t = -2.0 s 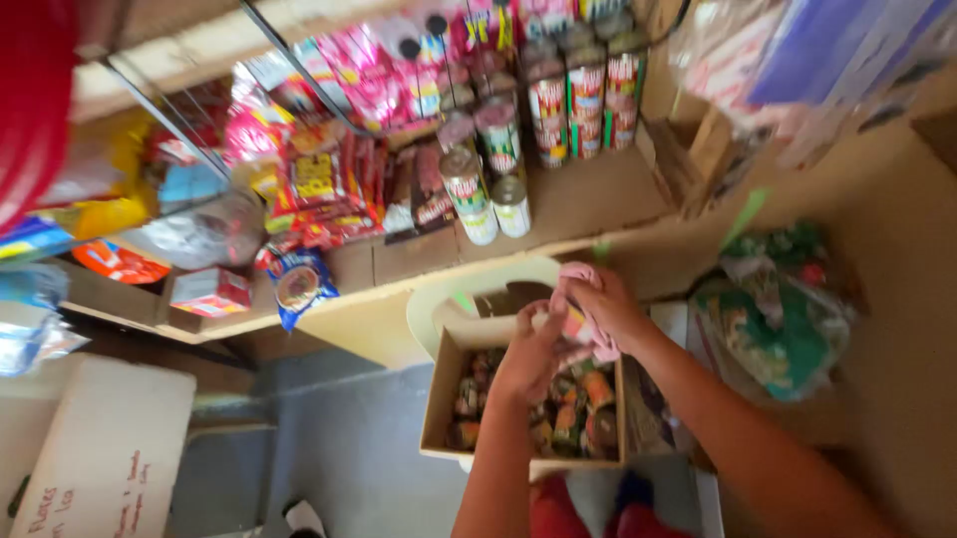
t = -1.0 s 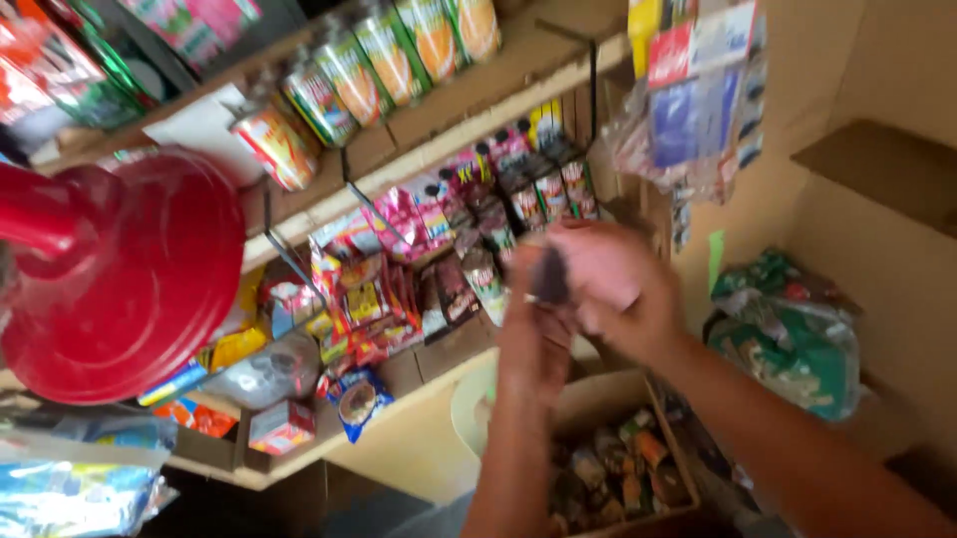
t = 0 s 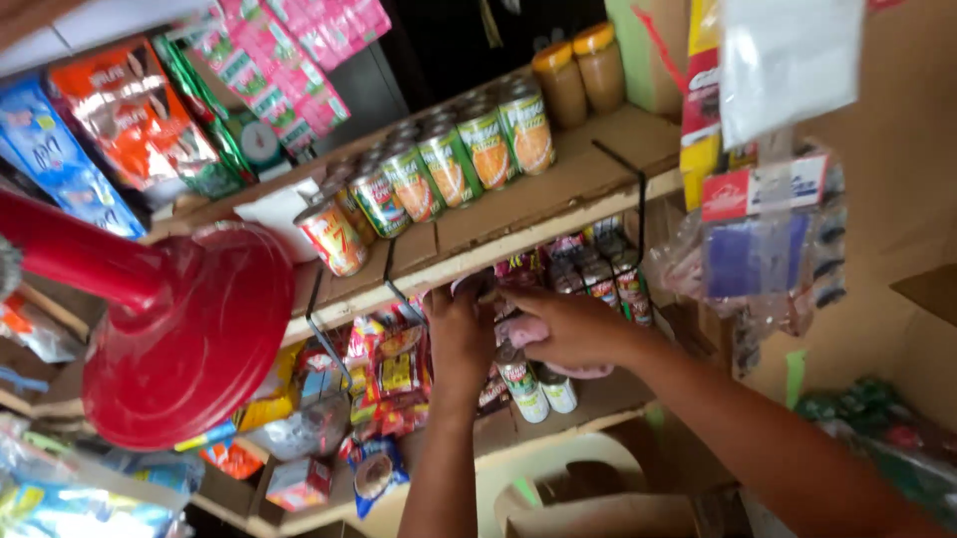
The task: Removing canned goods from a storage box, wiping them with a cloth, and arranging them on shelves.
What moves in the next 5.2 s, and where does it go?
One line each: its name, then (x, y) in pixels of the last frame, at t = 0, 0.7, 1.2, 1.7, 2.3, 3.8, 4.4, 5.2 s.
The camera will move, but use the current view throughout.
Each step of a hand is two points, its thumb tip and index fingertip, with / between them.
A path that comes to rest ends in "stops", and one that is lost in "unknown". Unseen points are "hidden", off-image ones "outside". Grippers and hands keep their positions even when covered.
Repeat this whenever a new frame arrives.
pink cloth: (535, 335) (534, 308) (548, 319) (540, 326) (542, 339) (644, 504) (617, 417) (663, 375)
flat red-label can: (478, 293) (481, 279) (490, 275) (473, 292) (479, 284) stops
flat red-label can: hidden hidden hidden hidden hidden (633, 526) (589, 402) (568, 346)
left hand: (485, 298)/(482, 266) (476, 271)/(473, 284) (474, 277)/(471, 284) (483, 308)/(458, 289) (490, 316)/(461, 282) (634, 530)/(631, 522) (596, 394)/(605, 386) (594, 380)/(551, 316)
right hand: (524, 347)/(497, 283) (525, 325)/(494, 265) (533, 334)/(505, 290) (531, 343)/(496, 294) (536, 362)/(509, 304) (643, 518)/(630, 502) (629, 439)/(606, 394) (657, 397)/(632, 306)

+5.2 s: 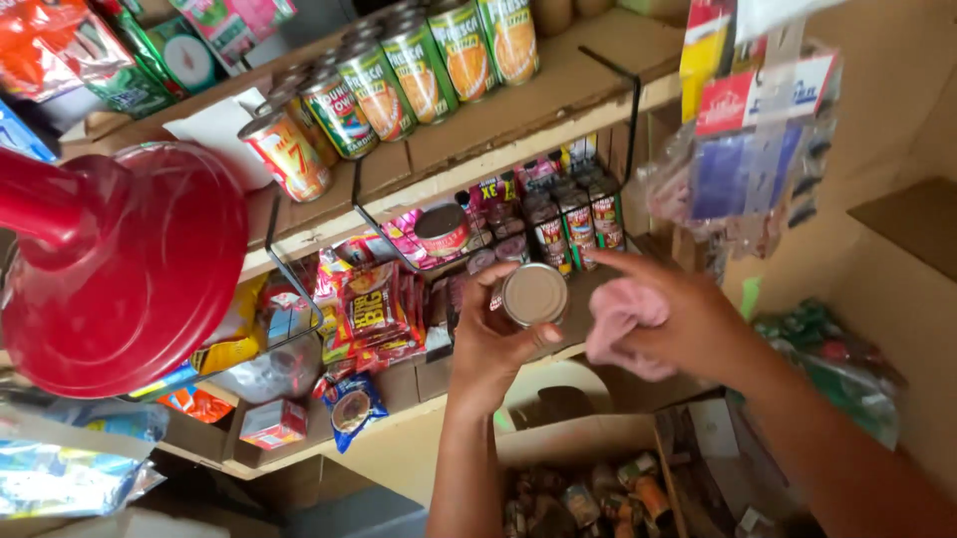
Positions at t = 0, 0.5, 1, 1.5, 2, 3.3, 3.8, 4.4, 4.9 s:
pink cloth: (625, 321) (577, 275) (535, 233) (550, 242) (598, 316) (523, 493) (548, 483) (538, 392) (602, 376)
flat red-label can: (443, 230) (443, 230) (428, 226) (423, 225) (449, 224) stops
flat red-label can: (532, 296) (515, 247) (475, 210) (470, 201) hidden hidden hidden hidden (496, 202)
green Young's Town sardine can: hidden hidden hidden hidden hidden hidden hidden (484, 394) (557, 346)
left hand: (558, 330)/(516, 265) (478, 253)/(442, 225) (438, 247)/(436, 228) (431, 237)/(434, 214) (480, 315)/(474, 313) (511, 505)/(499, 484) (503, 494)/(494, 477) (498, 393)/(460, 365) (528, 338)/(557, 325)
right hand: (619, 343)/(597, 254) (536, 266)/(536, 246) (495, 188)/(499, 206) (506, 203)/(506, 215) (585, 298)/(576, 288) (517, 483)/(511, 487) (544, 468)/(544, 469) (534, 383)/(519, 369) (571, 374)/(552, 344)

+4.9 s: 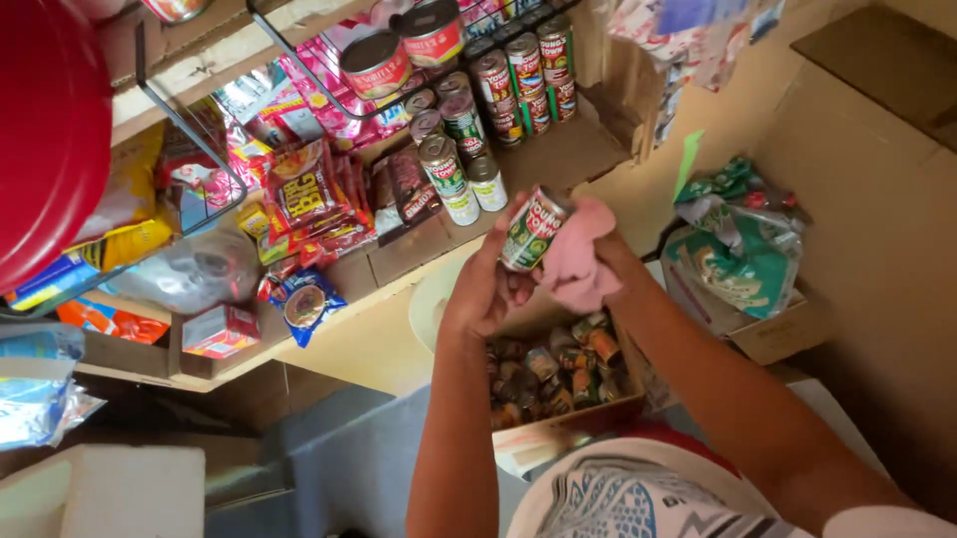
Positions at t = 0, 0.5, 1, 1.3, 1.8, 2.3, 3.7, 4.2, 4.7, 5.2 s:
pink cloth: (579, 257) (647, 244) (598, 259) (553, 207) (535, 202) (558, 261) (495, 405) (553, 327) (642, 248) (653, 239)
green Young's Town sardine can: (532, 230) (586, 235) (574, 220) (536, 175) (512, 168) stops
red Young's Town sardine can: hidden hidden hidden hidden hidden hidden hidden (519, 314) (602, 219) (600, 197)
left hand: (501, 225)/(529, 211) (561, 226)/(594, 248) (553, 259)/(522, 249) (514, 243)/(445, 232) (499, 243)/(443, 219) (492, 265)/(472, 252) (484, 393)/(483, 394) (523, 312)/(504, 292) (637, 245)/(595, 193) (621, 216)/(595, 190)
right hand: (548, 259)/(524, 233) (633, 244)/(614, 217) (580, 245)/(582, 200) (536, 195)/(545, 147) (527, 194)/(522, 158) (542, 250)/(546, 231) (495, 401)/(483, 387) (528, 306)/(521, 303) (622, 232)/(606, 196) (638, 226)/(619, 190)

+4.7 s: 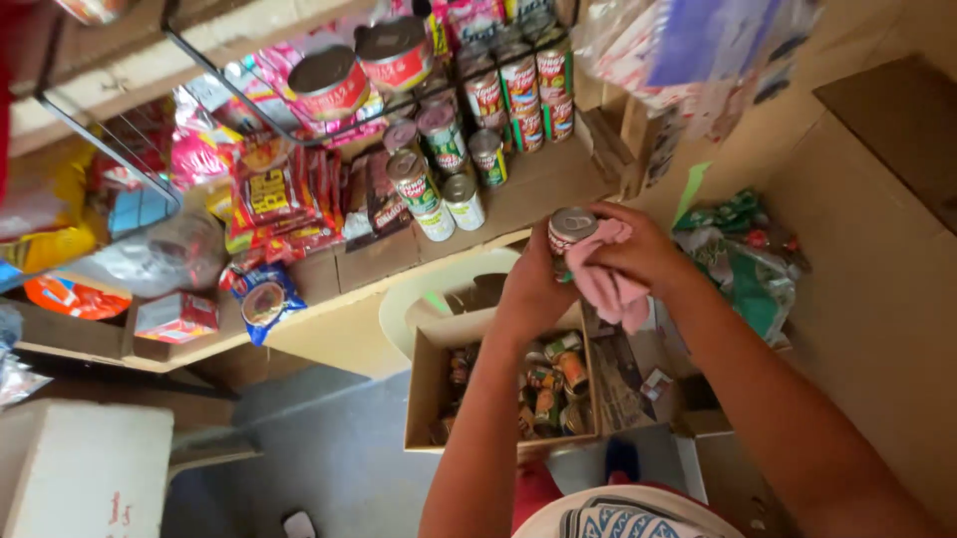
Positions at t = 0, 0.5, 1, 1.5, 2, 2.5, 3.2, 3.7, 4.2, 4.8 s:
pink cloth: (607, 275) (621, 266) (600, 240) (589, 230) (589, 249) (488, 316) (500, 409) (495, 357) (551, 281) (579, 244)
red Young's Town sardine can: (570, 239) (580, 215) (577, 152) (581, 127) stops
red Young's Town sardine can: hidden hidden hidden hidden hidden hidden hidden (464, 352) (519, 290) (543, 216)
left hand: (594, 277)/(561, 214) (585, 242)/(565, 208) (584, 170)/(553, 150) (590, 170)/(575, 133) (589, 204)/(571, 190) (496, 333)/(480, 295) (510, 421)/(484, 400) (484, 373)/(466, 352) (536, 300)/(520, 271) (534, 213)/(543, 212)
right hand: (589, 255)/(579, 214) (607, 251)/(594, 209) (585, 210)/(576, 184) (578, 196)/(591, 141) (580, 209)/(569, 206) (481, 317)/(477, 316) (503, 422)/(489, 398) (489, 363)/(480, 352) (533, 271)/(535, 270) (577, 251)/(577, 216)

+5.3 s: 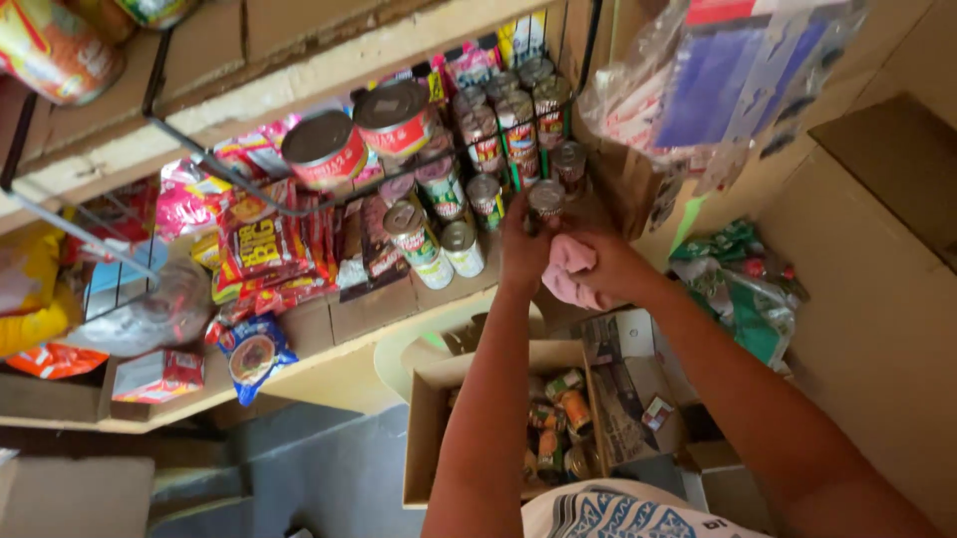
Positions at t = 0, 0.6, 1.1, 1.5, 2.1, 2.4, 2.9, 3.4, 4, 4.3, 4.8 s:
pink cloth: (573, 271) (566, 249) (566, 254) (545, 263) (549, 233) (502, 238) (469, 241) (501, 260) (536, 404) (488, 456) (502, 407)
green Young's Town sardine can: (486, 202) (486, 202) (486, 202) (486, 204) (496, 213) (462, 223) (432, 227) (437, 215) stops
red Young's Town sardine can: (546, 206) (533, 191) (530, 185) stops
left hand: (556, 221)/(528, 187) (540, 211)/(514, 187) (539, 220)/(509, 187) (519, 234)/(474, 202) (505, 220)/(494, 206) (462, 239)/(436, 210) (427, 287)/(382, 261) (413, 282)/(379, 272) (456, 448)/(456, 442) (471, 470)/(464, 472) (494, 424)/(476, 406)
right hand: (568, 276)/(560, 247) (560, 252)/(561, 193) (561, 260)/(549, 223) (526, 263)/(516, 200) (547, 241)/(532, 206) (490, 253)/(478, 209) (457, 254)/(449, 203) (493, 268)/(485, 228) (537, 408)/(525, 385) (483, 463)/(467, 459) (482, 395)/(489, 404)

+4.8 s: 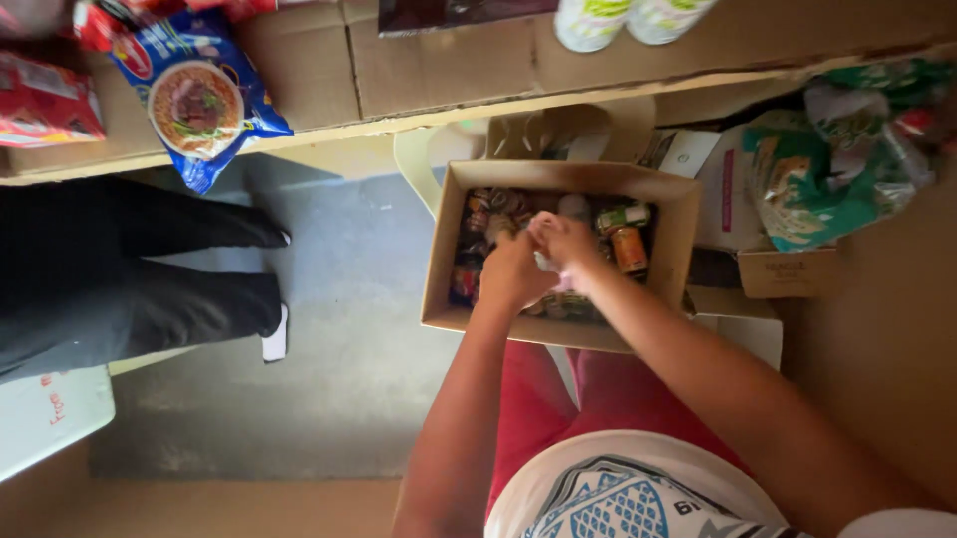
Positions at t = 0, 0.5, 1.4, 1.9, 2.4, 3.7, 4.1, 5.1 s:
pink cloth: (550, 247) (633, 283) (935, 444) (779, 436) (757, 485) outside hidden hidden
yellow Argentina can: (538, 260) (643, 226) (801, 375) (771, 422) (721, 428) outside hidden hidden
left hand: (551, 277)/(531, 246) (645, 225)/(647, 206) (746, 294)/(807, 272) (791, 521)/(807, 392) (740, 523)/(733, 404) unknown
right hand: (531, 225)/(534, 236) (683, 224)/(657, 209) (850, 456)/(884, 472) (916, 390)/(862, 334) (885, 471)/(853, 395) outside unknown

